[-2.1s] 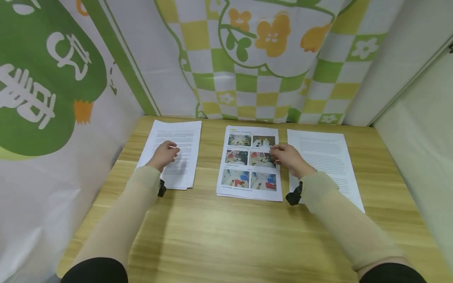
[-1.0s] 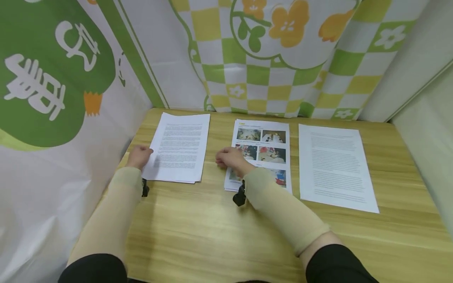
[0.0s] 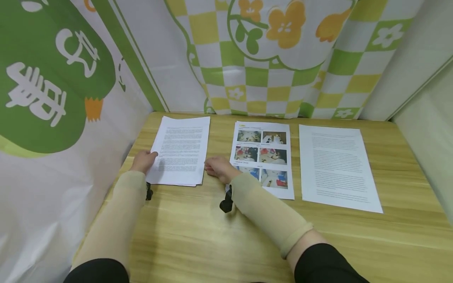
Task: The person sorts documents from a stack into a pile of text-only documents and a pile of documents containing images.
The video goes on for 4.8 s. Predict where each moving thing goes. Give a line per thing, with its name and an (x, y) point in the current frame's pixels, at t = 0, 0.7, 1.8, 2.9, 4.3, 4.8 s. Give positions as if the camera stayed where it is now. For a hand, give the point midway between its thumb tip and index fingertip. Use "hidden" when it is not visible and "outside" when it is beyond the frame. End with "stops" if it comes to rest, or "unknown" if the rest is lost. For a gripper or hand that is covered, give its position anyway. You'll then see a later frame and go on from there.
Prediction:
text-only document with paragraphs: (179, 150) (180, 149) (180, 150) (188, 150) (192, 150) (194, 154)
left hand: (157, 153) (159, 153) (159, 154) (162, 154) (170, 149) (175, 154)
right hand: (208, 163) (207, 161) (206, 159) (217, 161) (220, 155) (221, 157)

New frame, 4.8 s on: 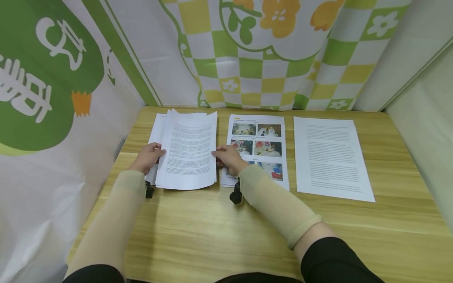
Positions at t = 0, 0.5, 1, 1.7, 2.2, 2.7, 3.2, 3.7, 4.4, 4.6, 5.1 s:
text-only document with paragraphs: (188, 149) (191, 146) (205, 142) (221, 142) (237, 143) (249, 143) (268, 143) (287, 145) (312, 148) (321, 152) (332, 157)
left hand: (168, 150) (168, 148) (180, 147) (195, 147) (209, 147) (220, 146) (238, 144) (256, 143) (282, 144) (290, 148) (298, 151)
right hand: (216, 152) (224, 151) (237, 147) (254, 146) (269, 147) (282, 148) (301, 150) (320, 153) (344, 155) (353, 160) (364, 163)

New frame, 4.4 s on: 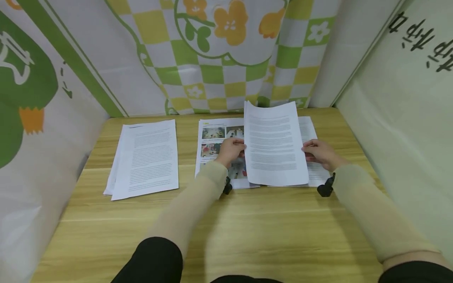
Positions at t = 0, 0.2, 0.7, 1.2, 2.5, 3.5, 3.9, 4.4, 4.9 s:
text-only document with paragraphs: (274, 144) (282, 147) (292, 150) (293, 150) stops
left hand: (248, 144) (256, 146) (264, 148) (267, 149) (265, 143) (213, 133) (190, 138) (161, 144) (134, 154)
right hand: (303, 148) (311, 152) (320, 154) (323, 153) (323, 142) (267, 138) (245, 139) (225, 142) (200, 148)

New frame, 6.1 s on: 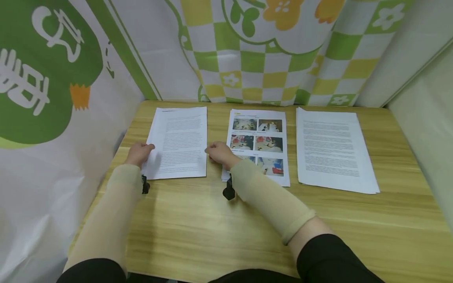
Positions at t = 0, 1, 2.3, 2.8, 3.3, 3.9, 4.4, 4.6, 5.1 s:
text-only document with dense print: (179, 142) (182, 148) (209, 138) (229, 137) (249, 141) (272, 143) (293, 142) (299, 142) (322, 144)
left hand: (155, 147) (161, 152) (183, 147) (202, 146) (220, 146) (242, 146) (261, 144) (268, 143) (290, 142)
right hand: (210, 149) (212, 151) (242, 146) (263, 148) (283, 153) (305, 155) (327, 157) (333, 157) (355, 159)

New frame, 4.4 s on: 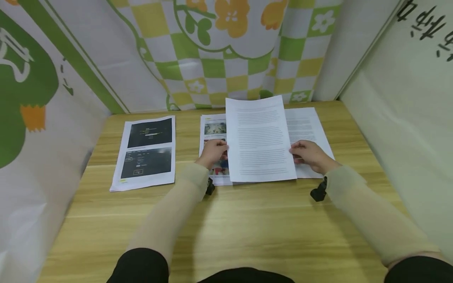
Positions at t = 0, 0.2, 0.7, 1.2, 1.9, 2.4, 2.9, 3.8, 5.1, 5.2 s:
text-only document with dense print: (259, 140) (265, 139) (285, 139) (298, 142) (297, 142) (294, 145) stops
left hand: (232, 145) (238, 143) (258, 141) (272, 145) (270, 152) (252, 145) (212, 138) (149, 151) (119, 161) (119, 160)
right hand: (292, 150) (297, 150) (316, 149) (327, 150) (329, 149) (319, 140) (270, 136) (213, 145) (180, 158) (179, 157)

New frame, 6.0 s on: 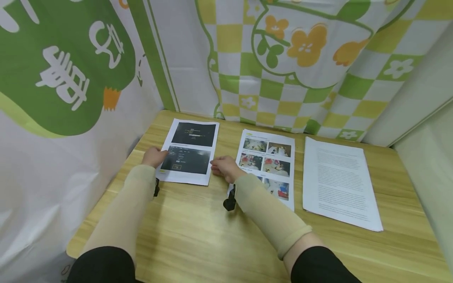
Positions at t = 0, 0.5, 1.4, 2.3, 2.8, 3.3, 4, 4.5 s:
document with two dark screenshots: (189, 149) (190, 155) (194, 152) (224, 147) (243, 152) (258, 161) (267, 164) (266, 164)
left hand: (167, 152) (168, 154) (169, 153) (199, 148) (218, 152) (234, 158) (241, 161) (240, 162)
right hand: (216, 161) (216, 161) (223, 163) (255, 161) (274, 167) (290, 176) (298, 179) (299, 179)

